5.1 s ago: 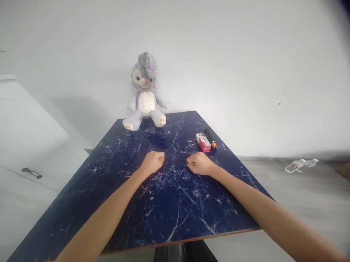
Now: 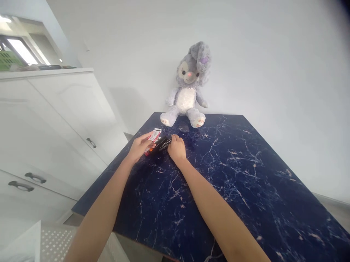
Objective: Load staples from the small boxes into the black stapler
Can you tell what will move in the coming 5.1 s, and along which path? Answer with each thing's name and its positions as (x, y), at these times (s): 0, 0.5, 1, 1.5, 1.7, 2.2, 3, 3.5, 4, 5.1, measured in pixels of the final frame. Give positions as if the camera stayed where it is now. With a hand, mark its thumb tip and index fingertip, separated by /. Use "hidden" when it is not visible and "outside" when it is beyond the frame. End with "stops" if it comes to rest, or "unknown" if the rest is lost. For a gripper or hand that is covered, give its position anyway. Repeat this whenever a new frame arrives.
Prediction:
red and white staple box: (155, 135) (165, 138) (152, 134) (157, 135) (160, 137) (170, 146) (168, 146) (168, 144) (172, 144) (168, 146)
left hand: (153, 140)/(153, 133) (162, 142)/(164, 136) (149, 140)/(148, 131) (154, 141)/(153, 132) (156, 141)/(156, 133) (165, 148)/(168, 141) (164, 146)/(166, 141) (166, 146)/(166, 140) (169, 149)/(169, 140) (168, 149)/(167, 142)
right hand: (172, 144)/(170, 136) (174, 138)/(173, 137) (172, 144)/(168, 143) (173, 143)/(169, 141) (173, 141)/(171, 139) (180, 135)/(180, 133) (179, 139)/(177, 137) (177, 140)/(174, 137) (179, 140)/(177, 139) (176, 144)/(171, 141)

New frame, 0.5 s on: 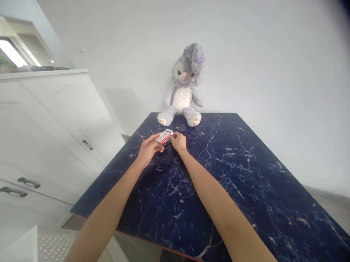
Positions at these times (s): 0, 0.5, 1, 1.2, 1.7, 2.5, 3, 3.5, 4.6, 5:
red and white staple box: (164, 136) (151, 133) (156, 134) (159, 136) (169, 144) (167, 144) (167, 143) (171, 142) (167, 145) (170, 143)
left hand: (161, 140)/(163, 134) (148, 138)/(147, 131) (153, 140)/(152, 131) (155, 140)/(155, 132) (164, 147)/(167, 139) (163, 145)/(165, 140) (165, 144)/(165, 139) (169, 148)/(168, 139) (167, 148)/(166, 141) (170, 148)/(169, 140)
right hand: (172, 137)/(172, 136) (171, 143)/(167, 142) (172, 142)/(168, 140) (172, 140)/(170, 138) (179, 134)/(179, 132) (178, 137)/(175, 136) (175, 139)/(173, 136) (178, 139)/(176, 138) (175, 142)/(170, 140) (176, 141)/(173, 140)

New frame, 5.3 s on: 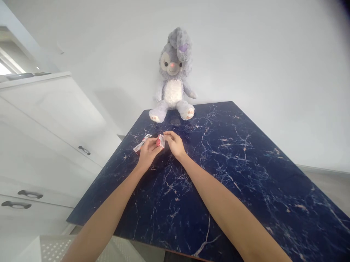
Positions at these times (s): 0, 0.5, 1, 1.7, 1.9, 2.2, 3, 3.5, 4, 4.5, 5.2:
red and white staple box: (161, 141) (124, 137) (135, 142) (134, 146) (133, 146) (131, 147) (127, 150) (130, 147) (132, 145) (130, 148) (130, 148)
left hand: (163, 147)/(159, 140) (122, 137)/(123, 134) (135, 139)/(133, 142) (140, 145)/(140, 144) (137, 145)/(136, 142) (136, 142)/(138, 144) (151, 147)/(147, 136) (136, 144)/(136, 144) (140, 146)/(138, 141) (191, 159)/(185, 163) (194, 155)/(188, 162)
right hand: (166, 137)/(163, 136) (166, 136)/(164, 135) (165, 142)/(162, 138) (166, 140)/(167, 130) (166, 140)/(166, 131) (166, 140)/(165, 132) (168, 140)/(168, 129) (166, 142)/(164, 135) (167, 141)/(166, 133) (195, 157)/(199, 160) (200, 156)/(205, 162)

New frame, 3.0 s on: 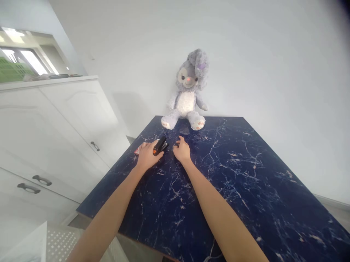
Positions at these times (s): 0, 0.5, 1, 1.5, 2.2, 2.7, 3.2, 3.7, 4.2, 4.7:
black stapler with orange button: (160, 146) (161, 147) (162, 147) (162, 147) (162, 147) (162, 147) (191, 166) (210, 179) (212, 171) (216, 171)
red and white staple box: (150, 151) (150, 151) (151, 152) (151, 152) (151, 152) (151, 152) (175, 171) (187, 176) (189, 175) (191, 172)
small white box with dark picture: (157, 142) (157, 142) (157, 142) (157, 142) (157, 142) (157, 142) (192, 155) (206, 164) stops
left hand: (160, 151)/(158, 140) (146, 146)/(146, 146) (150, 149)/(148, 144) (198, 168)/(192, 172) (202, 165)/(195, 170) (150, 139)/(149, 138) (186, 156)/(191, 156) (191, 161)/(195, 162) (190, 166)/(196, 167) (191, 165)/(197, 166)
right hand: (177, 147)/(178, 136) (175, 148)/(173, 142) (176, 147)/(176, 139) (203, 167)/(206, 170) (208, 166)/(212, 173) (206, 169)/(211, 175) (206, 172)/(201, 160) (211, 183)/(213, 175) (212, 177)/(220, 176) (215, 180)/(213, 161)

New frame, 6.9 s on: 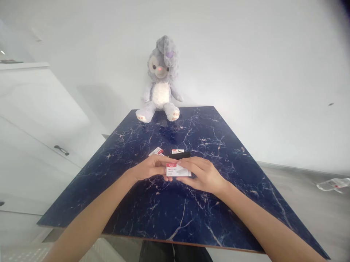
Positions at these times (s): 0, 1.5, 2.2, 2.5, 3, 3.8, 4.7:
red and white staple box: (178, 170) (172, 156) (174, 157) (172, 153) (181, 155) (159, 160) (159, 160)
left hand: (171, 171)/(180, 162) (167, 154)/(169, 153) (167, 155)/(170, 154) (165, 151)/(167, 150) (175, 167)/(178, 154) (151, 148)/(151, 149) (171, 164)/(173, 151)
right hand: (181, 179)/(177, 164) (189, 161)/(185, 158) (190, 159)/(183, 155) (199, 147)/(197, 145) (193, 153)/(190, 150) (199, 152)/(198, 150) (200, 156)/(198, 154)

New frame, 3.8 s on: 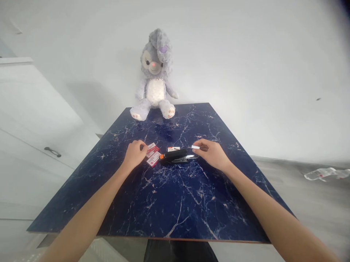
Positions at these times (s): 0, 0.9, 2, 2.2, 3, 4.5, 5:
left hand: (146, 146)/(146, 147) (167, 162)/(168, 149) (165, 162)/(167, 147) (165, 162)/(166, 147) (167, 162)/(167, 148) (149, 152)/(155, 150) (155, 164)/(155, 155)
right hand: (194, 148)/(194, 147) (195, 153)/(193, 151) (193, 163)/(186, 155) (188, 166)/(182, 143) (192, 162)/(188, 140) (187, 165)/(184, 142) (187, 164)/(183, 142)

